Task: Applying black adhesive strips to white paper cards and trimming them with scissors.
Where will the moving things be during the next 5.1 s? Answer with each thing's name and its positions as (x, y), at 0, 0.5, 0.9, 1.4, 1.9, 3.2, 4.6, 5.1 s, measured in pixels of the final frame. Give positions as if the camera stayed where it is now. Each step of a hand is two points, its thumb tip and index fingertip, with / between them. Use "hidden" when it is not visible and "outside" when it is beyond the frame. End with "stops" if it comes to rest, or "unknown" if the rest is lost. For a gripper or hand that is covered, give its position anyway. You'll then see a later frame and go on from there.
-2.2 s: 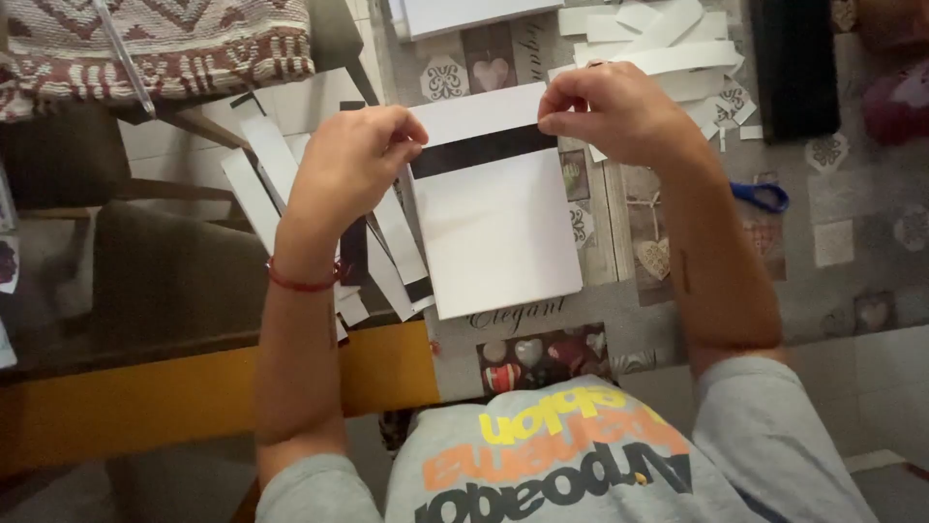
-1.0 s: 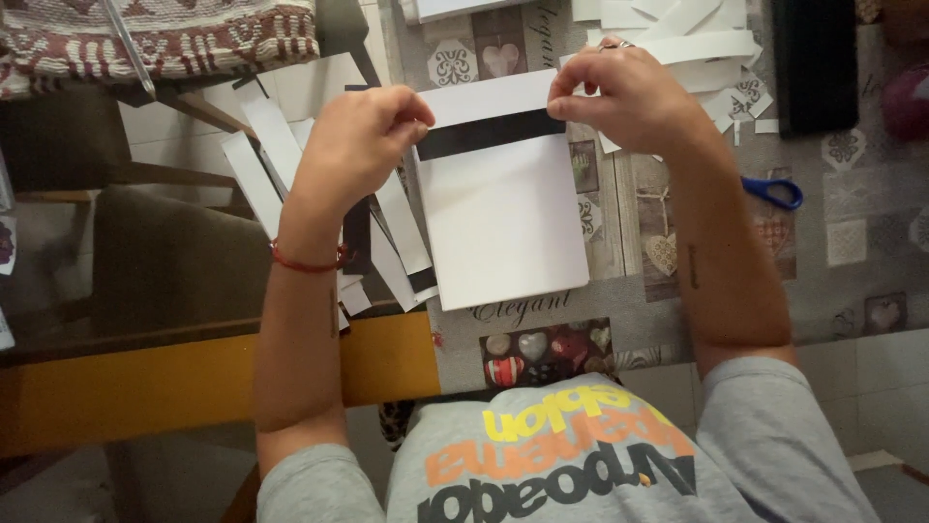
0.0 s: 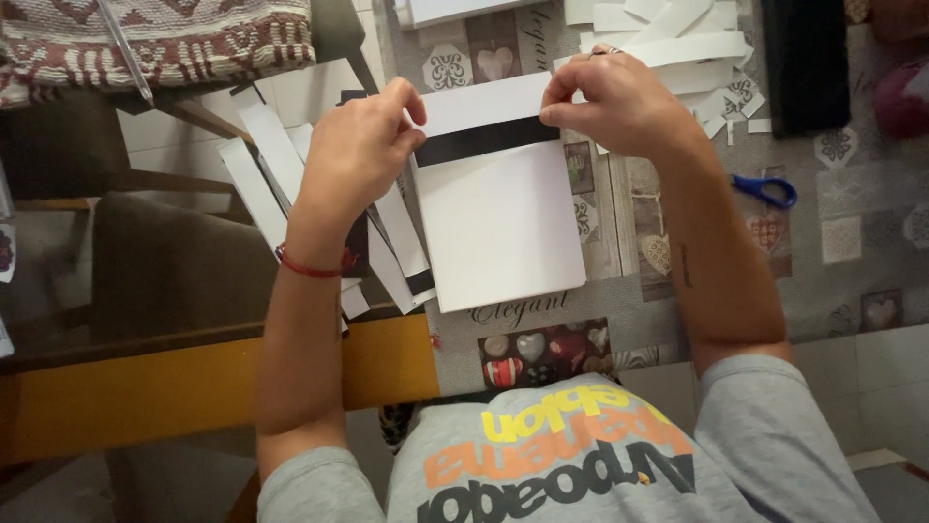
left hand: (409, 132)/(412, 125) (416, 131)/(416, 127) (416, 129)/(420, 132) (415, 129)/(420, 133) (414, 127)/(419, 132) (416, 120)/(414, 132) (427, 141)/(390, 109) (424, 137)/(389, 113)
right hand: (546, 112)/(553, 120) (549, 110)/(553, 117) (546, 111)/(550, 117) (548, 110)/(552, 119) (545, 111)/(551, 118) (500, 126)/(531, 80) (485, 132)/(539, 14) (510, 116)/(576, 13)

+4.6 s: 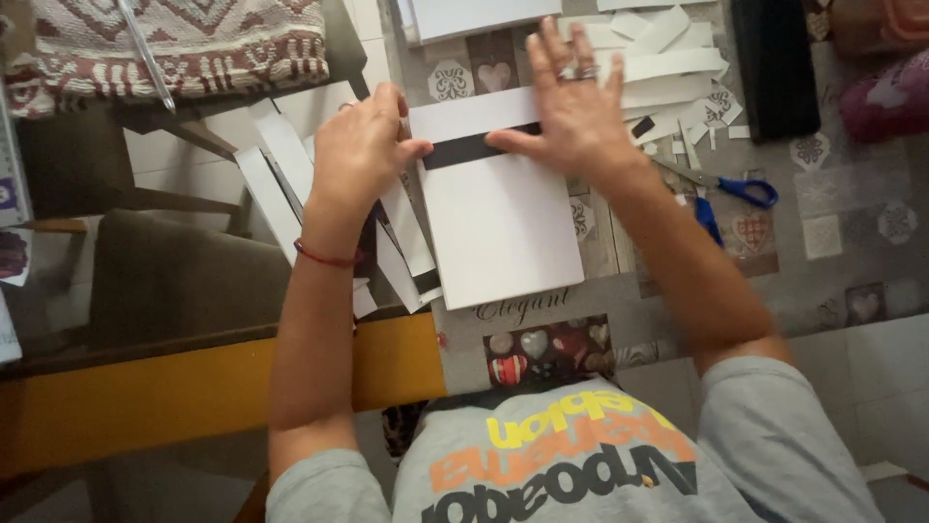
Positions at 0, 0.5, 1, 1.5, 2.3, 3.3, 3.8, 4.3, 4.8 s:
white paper card: (496, 198) (496, 198) (496, 198) (496, 198) (497, 199) (529, 4) outside outside outside
black adhesive strip: hidden hidden hidden hidden hidden (359, 196) (359, 196) (360, 192) (338, 169)
left hand: (432, 150)/(398, 120) (429, 146)/(397, 124) (431, 143)/(398, 121) (432, 143)/(419, 103) (438, 105)/(436, 99) (315, 29)/(315, 13) (375, 126)/(326, 122) (382, 131)/(348, 140) (347, 117)/(334, 128)
right hand: (487, 139)/(534, 34) (510, 125)/(568, 33) (550, 178)/(573, 97) (510, 301)/(499, 232) (508, 308)/(498, 234) (594, 25)/(589, 20) outside outside (433, 94)/(428, 79)

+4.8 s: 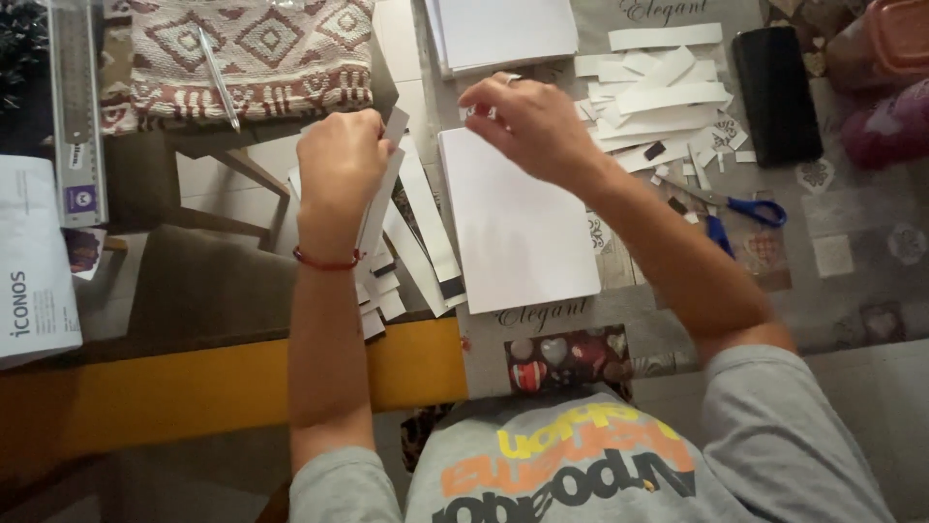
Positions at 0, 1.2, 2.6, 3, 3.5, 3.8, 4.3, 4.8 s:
black adhesive strip: (380, 183) (515, 171) (527, 165) (526, 167) (613, 140) (602, 150) (617, 155) (626, 154)
blue-handled scissors: (721, 211) (721, 211) (721, 211) (721, 211) (721, 211) (721, 211) (781, 220) (750, 260)
left hand: (388, 141)/(375, 151) (433, 150)/(457, 133) (456, 169)/(463, 125) (456, 171)/(465, 116) (597, 146)/(580, 158) (623, 159)/(603, 164) (641, 163)/(618, 169) (651, 157)/(634, 163)
right hand: (467, 120)/(463, 107) (575, 160)/(568, 151) (590, 154)/(583, 144) (576, 156)/(581, 165) (695, 168)/(697, 148) (736, 251)/(754, 208) (744, 254)/(765, 235) (682, 284)/(685, 258)

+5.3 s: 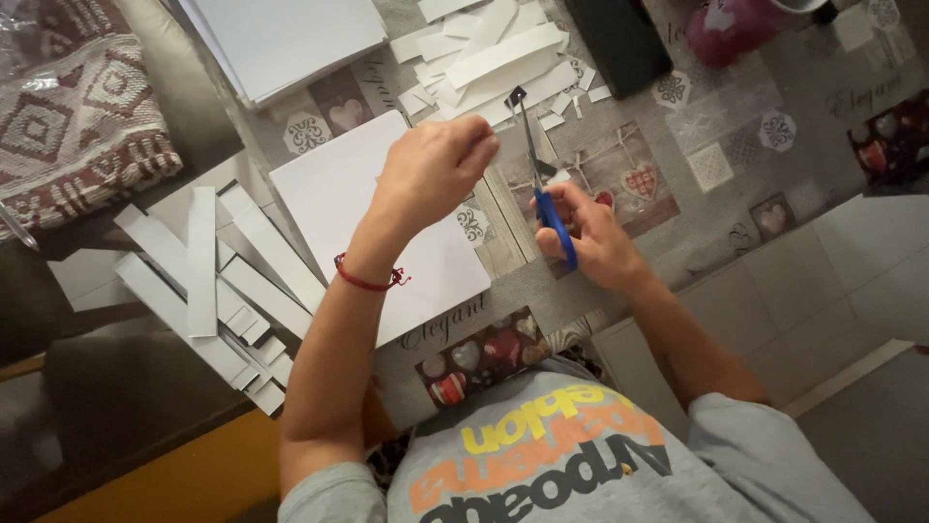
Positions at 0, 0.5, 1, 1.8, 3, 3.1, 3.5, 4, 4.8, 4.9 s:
black adhesive strip: (453, 153) (455, 153) (456, 153) (442, 141) (296, 125) (297, 124) (300, 123) (298, 125) stops
blue-handled scissors: (543, 192) (542, 193) (544, 198) (588, 164) (553, 196) stops
left hand: (494, 142)/(482, 152) (496, 141)/(484, 154) (498, 143)/(487, 157) (469, 134)/(467, 132) (355, 183)/(270, 105) (359, 183)/(273, 109) (369, 184)/(281, 104) (371, 189)/(279, 111) (370, 196)/(259, 123) (372, 197)/(260, 122)
right hand: (529, 238)/(533, 209) (528, 239)/(534, 212) (525, 238)/(535, 219) (600, 204)/(621, 155) (288, 128)/(278, 112) (291, 123)/(286, 113) (301, 127)/(282, 105) (298, 128)/(292, 116) stops

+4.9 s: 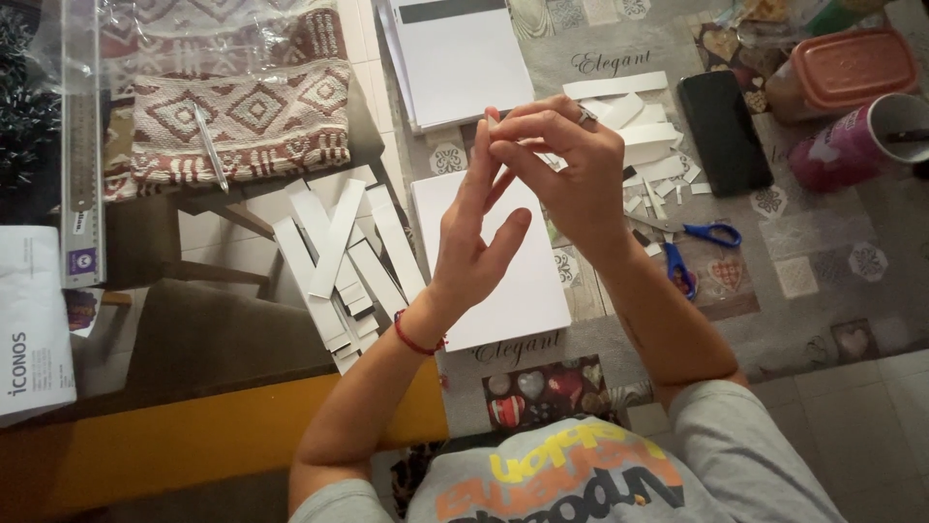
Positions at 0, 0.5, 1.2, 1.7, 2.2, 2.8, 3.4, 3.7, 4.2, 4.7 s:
black adhesive strip: (493, 141) (496, 142) (497, 142) (497, 141) (498, 141) (497, 141) (496, 141) (496, 142) (496, 141) (487, 161)
left hand: (521, 208)/(480, 131) (520, 210)/(481, 133) (525, 213)/(487, 131) (524, 214)/(486, 131) (524, 215)/(489, 130) (524, 214)/(487, 131) (524, 213)/(484, 130) (525, 215)/(487, 131) (528, 214)/(487, 132) (488, 176)/(472, 166)
right hand: (493, 142)/(496, 131) (497, 139)/(496, 134) (497, 139)/(500, 131) (500, 137)/(498, 128) (497, 141)/(499, 130) (501, 139)/(500, 128) (498, 140)/(499, 127) (501, 132)/(500, 127) (500, 136)/(498, 130) (499, 151)/(500, 156)

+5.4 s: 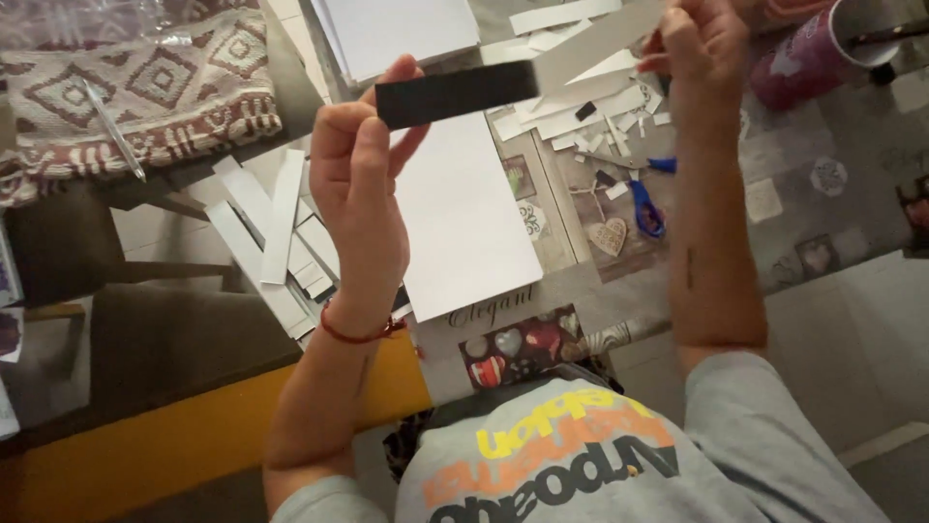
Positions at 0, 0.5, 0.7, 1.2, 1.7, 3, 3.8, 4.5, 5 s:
black adhesive strip: (456, 93) (422, 124) (429, 155) (432, 128) (427, 145) (434, 159) stops
white backing paper strip: (598, 44) (577, 64) stops
left hand: (375, 130)/(376, 137) (379, 131)/(387, 140) (408, 138)/(416, 134) (388, 116)/(333, 73) (355, 158)/(351, 170) (364, 172)/(359, 190) stops
right hand: (671, 13)/(662, 9) (628, 63)/(624, 24) (487, 193)/(483, 126) (495, 138)/(496, 131) (492, 127)/(487, 115) (495, 131)/(491, 111) (486, 136)/(492, 119) stops

